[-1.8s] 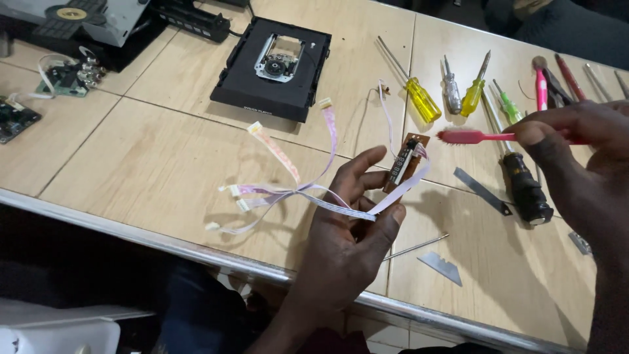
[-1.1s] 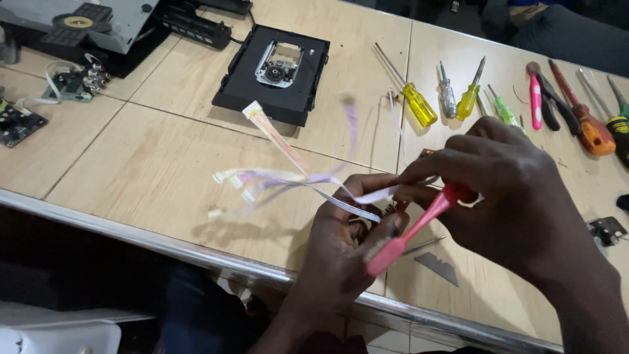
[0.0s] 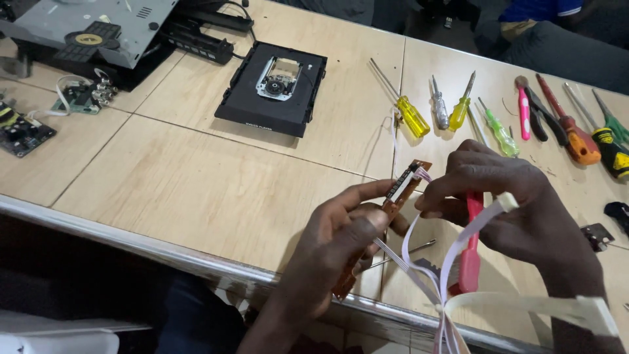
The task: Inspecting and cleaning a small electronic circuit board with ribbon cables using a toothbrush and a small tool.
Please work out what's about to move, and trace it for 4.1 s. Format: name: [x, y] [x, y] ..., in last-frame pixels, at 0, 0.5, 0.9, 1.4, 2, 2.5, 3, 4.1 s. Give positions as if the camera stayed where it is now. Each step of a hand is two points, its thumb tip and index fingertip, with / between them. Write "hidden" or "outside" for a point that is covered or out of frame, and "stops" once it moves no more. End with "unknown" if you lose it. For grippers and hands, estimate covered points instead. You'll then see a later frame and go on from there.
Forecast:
brown display circuit board with ribbon cables: [388, 208] [373, 196] [375, 199] [371, 195] [376, 197] [374, 194] [362, 191] [348, 182]
red toothbrush: [473, 231] [498, 191] [507, 175] [478, 178] [445, 182] [431, 208] [475, 207] [467, 219]
left hand: [382, 217]/[397, 185] [394, 222]/[386, 172] [394, 223]/[384, 172] [389, 216]/[382, 168] [392, 215]/[391, 177] [393, 215]/[381, 172] [386, 206]/[374, 167] [372, 194]/[365, 160]
right hand: [434, 207]/[420, 208] [458, 181]/[472, 154] [495, 186]/[504, 160] [506, 177]/[495, 172] [457, 181]/[457, 178] [456, 200]/[450, 193] [507, 220]/[496, 209] [382, 279]/[389, 262]

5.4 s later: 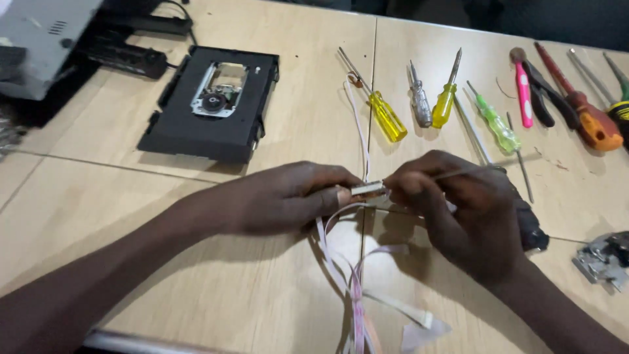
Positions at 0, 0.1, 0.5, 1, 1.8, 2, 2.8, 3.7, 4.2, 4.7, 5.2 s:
brown display circuit board with ribbon cables: [362, 193] [358, 188] [357, 179] [356, 184] [360, 183] [359, 182] [361, 161] [362, 181] [357, 213] [350, 212] [344, 208]
thin metal pick tool: [466, 170] [469, 183] [458, 206] [457, 214] [456, 217] [468, 231] [487, 188] [426, 221] [466, 246] [461, 229] [450, 204]
left hand: [351, 196]/[369, 206] [349, 191]/[367, 205] [344, 175]/[377, 195] [344, 181]/[362, 211] [345, 183]/[358, 202] [345, 184]/[356, 202] [336, 179]/[345, 156] [336, 191]/[331, 188] [346, 248]/[349, 213] [343, 246]/[349, 215] [341, 244]/[352, 211]
right hand: [406, 177]/[393, 188] [392, 181]/[390, 185] [404, 193]/[422, 185] [403, 201]/[419, 198] [397, 199]/[412, 198] [409, 203]/[402, 205] [464, 179]/[487, 176] [404, 233]/[419, 223] [449, 248]/[438, 237] [422, 220]/[414, 218] [423, 205]/[437, 199]

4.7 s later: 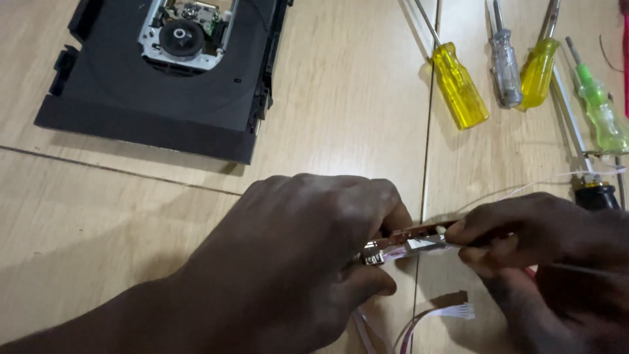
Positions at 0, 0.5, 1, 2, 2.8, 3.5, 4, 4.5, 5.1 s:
brown display circuit board with ribbon cables: [395, 244] [393, 245] [431, 215] [417, 217] [414, 214] [406, 217] [413, 212] [414, 216] [408, 213]
thin metal pick tool: [536, 263] [541, 240] [578, 313] [559, 238] [567, 274] [547, 260] [595, 250] [577, 269] [528, 284]
left hand: [386, 295]/[393, 249] [392, 307]/[403, 249] [423, 238]/[428, 211] [414, 220]/[427, 215] [392, 234]/[426, 196] [392, 219]/[416, 204] [383, 224]/[417, 197] [377, 230]/[422, 197] [383, 220]/[413, 201]
right hand: [484, 247]/[472, 243] [504, 241]/[532, 239] [499, 266]/[539, 287] [499, 234]/[552, 236] [490, 241]/[531, 259] [466, 239]/[501, 254] [514, 221]/[569, 234] [496, 233]/[552, 251] [467, 250]/[499, 263]

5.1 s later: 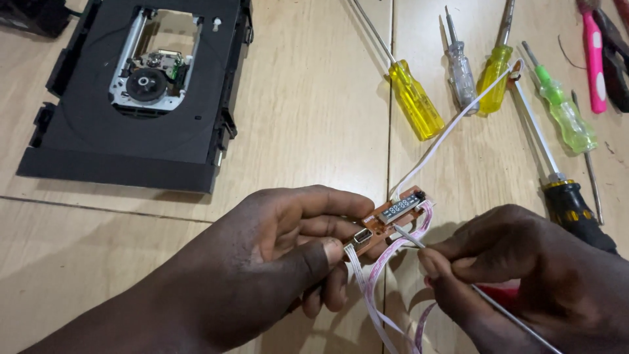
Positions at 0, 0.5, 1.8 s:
thin metal pick tool: [486, 298] [484, 291] [513, 285]
right hand: [430, 266]/[458, 278] [452, 287]/[437, 260] [432, 240]/[447, 274]

